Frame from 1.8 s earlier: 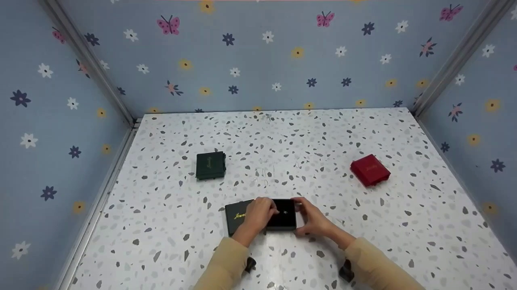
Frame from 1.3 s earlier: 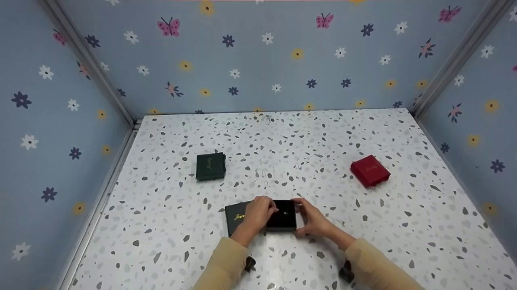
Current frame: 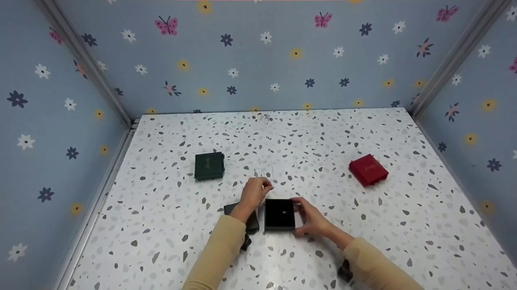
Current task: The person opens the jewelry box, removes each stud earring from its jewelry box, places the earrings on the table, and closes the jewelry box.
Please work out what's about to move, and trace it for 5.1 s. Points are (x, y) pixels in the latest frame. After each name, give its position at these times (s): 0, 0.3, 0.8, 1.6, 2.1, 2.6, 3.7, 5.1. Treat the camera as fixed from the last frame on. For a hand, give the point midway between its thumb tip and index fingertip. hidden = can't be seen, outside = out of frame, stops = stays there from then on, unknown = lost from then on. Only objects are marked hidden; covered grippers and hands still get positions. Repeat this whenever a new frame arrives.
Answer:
small stud earring: (273, 188) (272, 183) (270, 175) hidden hidden hidden hidden hidden
left hand: (266, 184) (265, 180) (262, 172) (259, 167) (259, 167) (260, 166) (260, 163) (271, 172)

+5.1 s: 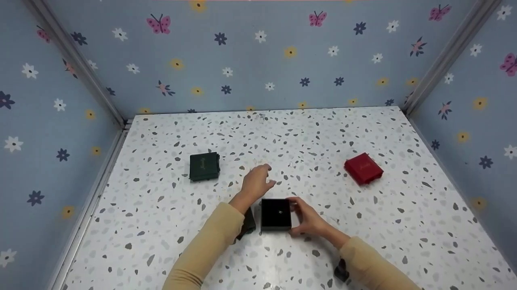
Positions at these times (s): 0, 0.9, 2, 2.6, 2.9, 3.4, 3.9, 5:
small stud earring: (280, 212) (280, 212) (280, 212) (281, 212) (282, 212) (282, 212) (283, 209) (277, 189)
left hand: (267, 172) (273, 192) (276, 208) (276, 208) (276, 209) (277, 207) (277, 204) (271, 184)

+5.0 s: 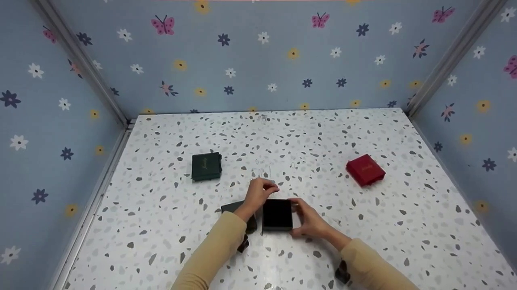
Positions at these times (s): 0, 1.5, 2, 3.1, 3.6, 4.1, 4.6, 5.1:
left hand: (273, 184) (259, 176) (258, 175) (257, 175) (254, 181) (251, 188) (250, 197) (248, 203)

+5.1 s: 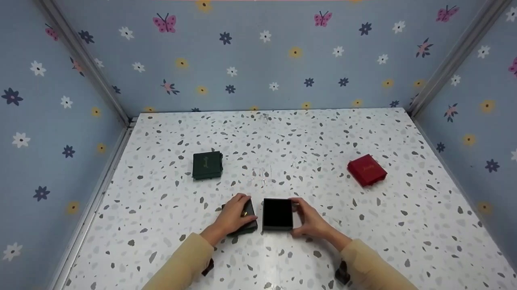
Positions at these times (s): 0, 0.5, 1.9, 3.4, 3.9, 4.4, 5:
dark gray jewelry box lid with gold lettering: (240, 218) (240, 217) (241, 216) (267, 210) (275, 210) stops
left hand: (248, 202) (249, 208) (248, 209) (272, 206) (281, 207) (284, 208) (285, 209)

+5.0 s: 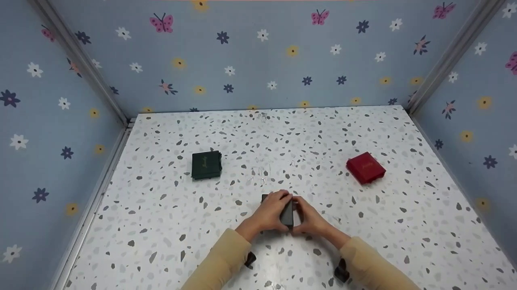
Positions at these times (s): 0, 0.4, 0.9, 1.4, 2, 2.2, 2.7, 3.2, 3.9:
left hand: (285, 207) (285, 207) (285, 208) (284, 208) (281, 203) (273, 196) (248, 178) (226, 170) (209, 161)
right hand: (283, 210) (283, 209) (285, 209) (286, 210) (286, 209) (284, 208) (275, 208) (270, 209) (267, 210)

